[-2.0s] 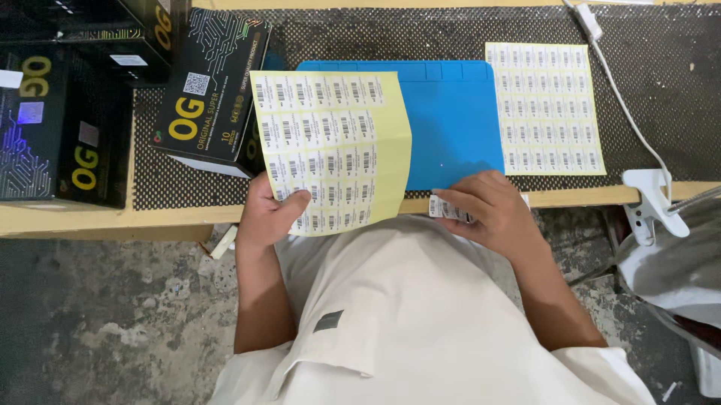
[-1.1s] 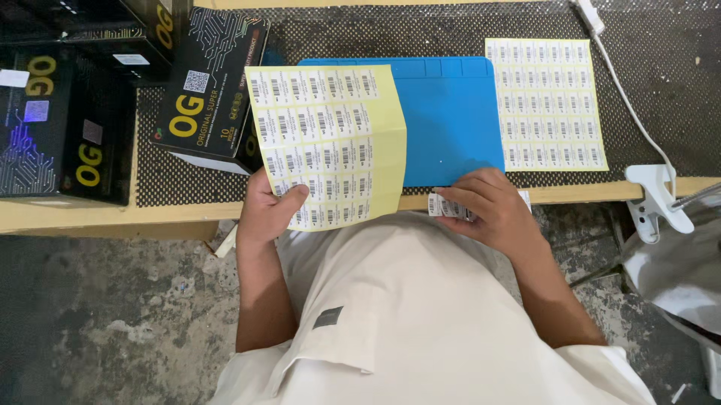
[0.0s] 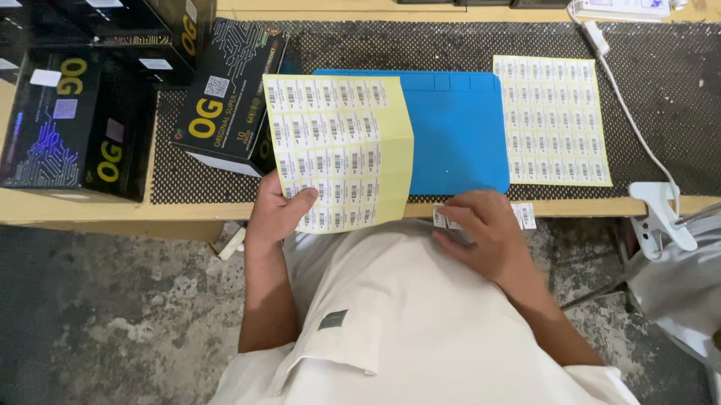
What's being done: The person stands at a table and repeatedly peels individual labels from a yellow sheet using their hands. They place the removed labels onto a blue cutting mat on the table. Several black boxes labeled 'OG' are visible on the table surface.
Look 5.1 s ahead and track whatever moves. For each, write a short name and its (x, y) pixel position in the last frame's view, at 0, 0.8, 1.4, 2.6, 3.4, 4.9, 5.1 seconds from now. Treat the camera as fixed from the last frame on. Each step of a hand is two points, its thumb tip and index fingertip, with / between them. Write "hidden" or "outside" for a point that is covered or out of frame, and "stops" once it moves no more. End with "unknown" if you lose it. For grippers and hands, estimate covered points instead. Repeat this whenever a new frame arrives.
yellow barcode label sheet: (341, 152) (339, 152) (356, 145) (409, 158) (402, 163) (341, 170) (341, 169)
white barcode label strip: (377, 96) (375, 94) (382, 91) (473, 117) (472, 120) (432, 211) (429, 213)
left hand: (316, 195)/(320, 180) (317, 195)/(320, 182) (326, 191)/(332, 172) (364, 187)/(383, 163) (349, 193)/(376, 168) (315, 183)/(328, 179) (314, 184)/(325, 179)
right hand: (435, 235)/(437, 216) (443, 230)/(452, 209) (444, 235)/(437, 217) (458, 161)/(480, 121) (465, 158)/(473, 131) (429, 226)/(424, 192) (427, 229)/(422, 196)

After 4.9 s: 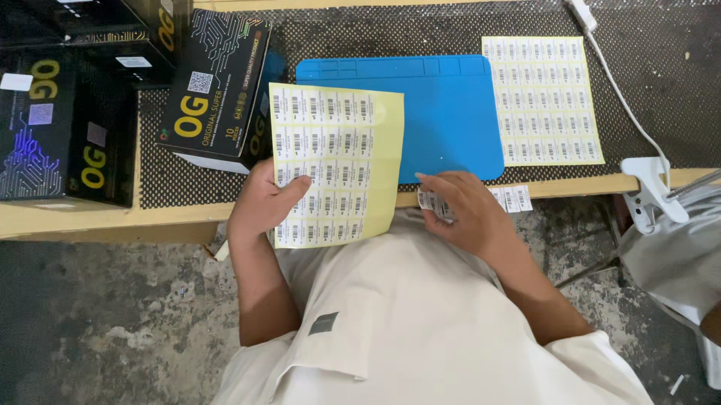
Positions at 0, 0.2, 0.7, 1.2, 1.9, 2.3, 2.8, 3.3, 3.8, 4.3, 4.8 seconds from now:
yellow barcode label sheet: (336, 164) (335, 163) (336, 164) (336, 163) (380, 116) (364, 81) (392, 93) (386, 105) (373, 115) (365, 116) (355, 118)
white barcode label strip: (355, 218) (354, 218) (357, 218) (352, 218) (380, 197) (387, 149) (412, 156) (406, 135) (389, 150) (383, 168) (387, 171)
left hand: (310, 180)/(322, 174) (309, 180)/(319, 175) (310, 181)/(320, 174) (307, 178)/(318, 172) (340, 143)/(347, 110) (325, 119)/(327, 85) (327, 143)/(320, 87) (386, 189)/(366, 131) (392, 178)/(387, 145) (395, 190)/(386, 156) (387, 186)/(387, 157)
right hand: (427, 216)/(421, 182) (425, 219)/(419, 186) (425, 220)/(420, 189) (419, 229)/(415, 203) (438, 245)/(434, 223) (455, 217)/(449, 180) (451, 155)/(481, 116) (435, 141)/(436, 124) (393, 173)/(386, 152) (404, 183)/(391, 179) (408, 179)/(403, 177)

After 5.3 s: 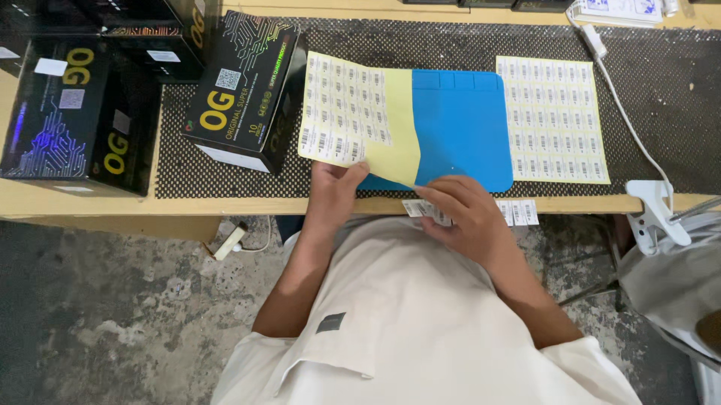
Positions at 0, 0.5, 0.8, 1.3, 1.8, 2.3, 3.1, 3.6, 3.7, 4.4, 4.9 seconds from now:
yellow barcode label sheet: (360, 119) (360, 119) (360, 119) (360, 121) (361, 120) (355, 117) (368, 140) (373, 149) (374, 142) (331, 109) (330, 106)
white barcode label strip: (419, 209) (416, 208) (416, 209) (417, 210) (410, 211) (399, 220) (399, 220) (399, 220) (399, 220) hidden hidden
white barcode label strip: hidden hidden hidden hidden hidden hidden (392, 153) (395, 161) (397, 163) (388, 212) (391, 208)
left hand: (367, 170)/(363, 136) (369, 169)/(368, 145) (367, 169)/(367, 150) (368, 169)/(367, 144) (369, 169)/(369, 146) (368, 161)/(368, 137) (382, 193)/(382, 155) (388, 183)/(391, 151) (392, 183)/(392, 150) (346, 157)/(332, 125) (346, 159)/(332, 126)
right hand: (421, 216)/(416, 195) (416, 220)/(415, 188) (415, 220)/(414, 189) (414, 221)/(415, 199) (411, 225)/(408, 216) (410, 248)/(396, 208) (395, 180)/(394, 158) (411, 175)/(403, 169) (406, 181)/(402, 168) (389, 223)/(381, 204) (391, 220)/(389, 192)

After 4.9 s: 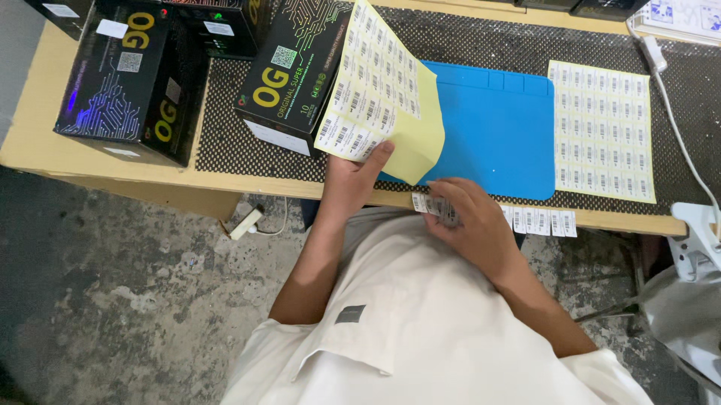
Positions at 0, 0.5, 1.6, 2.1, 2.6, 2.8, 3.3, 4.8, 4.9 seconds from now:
yellow barcode label sheet: (381, 96) (382, 96) (382, 99) (382, 99) (381, 100) (380, 98) (384, 97) (438, 107) (460, 112)
white barcode label strip: hidden hidden hidden hidden hidden hidden hidden (468, 132) (490, 138)
left hand: (391, 151)/(379, 116) (392, 148)/(380, 115) (391, 147)/(379, 115) (390, 146)/(378, 113) (393, 146)/(380, 115) (392, 147)/(381, 117) (394, 148)/(380, 117) (418, 184)/(414, 144) (431, 187)/(438, 153)
right hand: (426, 217)/(429, 189) (424, 219)/(429, 192) (430, 218)/(426, 196) (423, 220)/(420, 203) (423, 219)/(420, 201) (423, 220)/(419, 201) (421, 222)/(418, 208) (500, 188)/(561, 103) (493, 193)/(568, 97)

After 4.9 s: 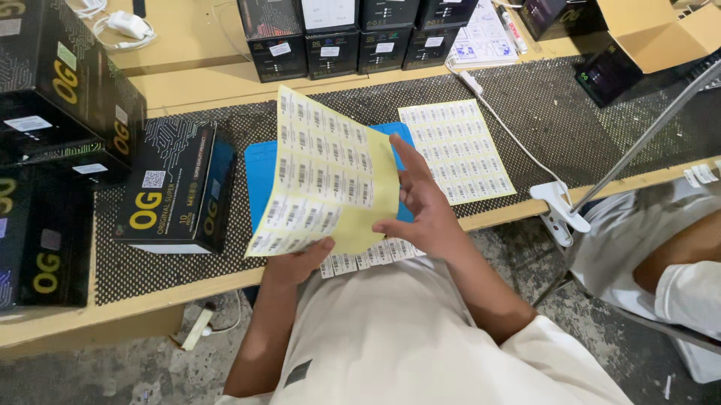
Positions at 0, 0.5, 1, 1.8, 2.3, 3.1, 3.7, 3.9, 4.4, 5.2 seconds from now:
yellow barcode label sheet: (327, 180) (336, 212) (329, 207) (291, 152) (238, 185) (239, 188) stops
white barcode label strip: (359, 192) (371, 204) (371, 205) (368, 230) (303, 266) stops
left hand: (333, 245)/(329, 215) (344, 239)/(343, 205) (329, 255)/(337, 227) (277, 219)/(256, 202) (253, 212)/(250, 199) stops
right hand: (370, 239)/(395, 150) (374, 226)/(356, 198) (381, 218)/(377, 212) (377, 240)/(376, 235) (314, 273)/(286, 247) (315, 279)/(291, 251) (312, 280)/(288, 254) (313, 282)/(287, 257) stops

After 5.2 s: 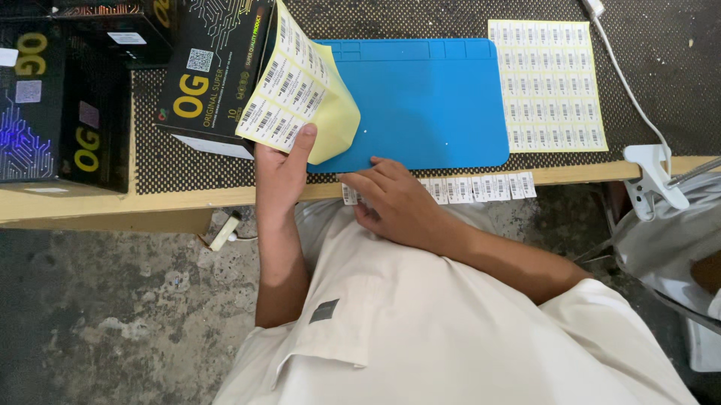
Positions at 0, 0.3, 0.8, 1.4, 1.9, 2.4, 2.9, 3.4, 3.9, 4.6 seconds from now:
yellow barcode label sheet: (296, 90) (298, 88) (298, 86) (342, 95) (441, 59) (441, 99) (421, 114) (412, 152) (419, 133) (423, 123)
white barcode label strip: (353, 195) (352, 195) (350, 199) (372, 198) (372, 198) (372, 198) hidden hidden hidden hidden
white barcode label strip: hidden hidden hidden hidden (487, 74) (473, 89) (460, 104) (465, 141) (468, 128) (541, 111)
left hand: (312, 122)/(306, 105) (313, 123)/(305, 105) (315, 122)/(306, 103) (344, 155)/(342, 123) (352, 173)/(371, 114) (385, 149)/(408, 134) (381, 168)/(406, 120) (376, 184)/(413, 151) (389, 178)/(443, 144) (350, 166)/(417, 124)
right hand: (358, 209)/(341, 181) (357, 210)/(340, 184) (356, 221)/(347, 201) (433, 171)/(477, 69) (483, 112)/(509, 58) (483, 128)/(529, 38) (454, 150)/(470, 108) (469, 172)/(467, 151) (467, 156)/(472, 140) (539, 133)/(556, 121)

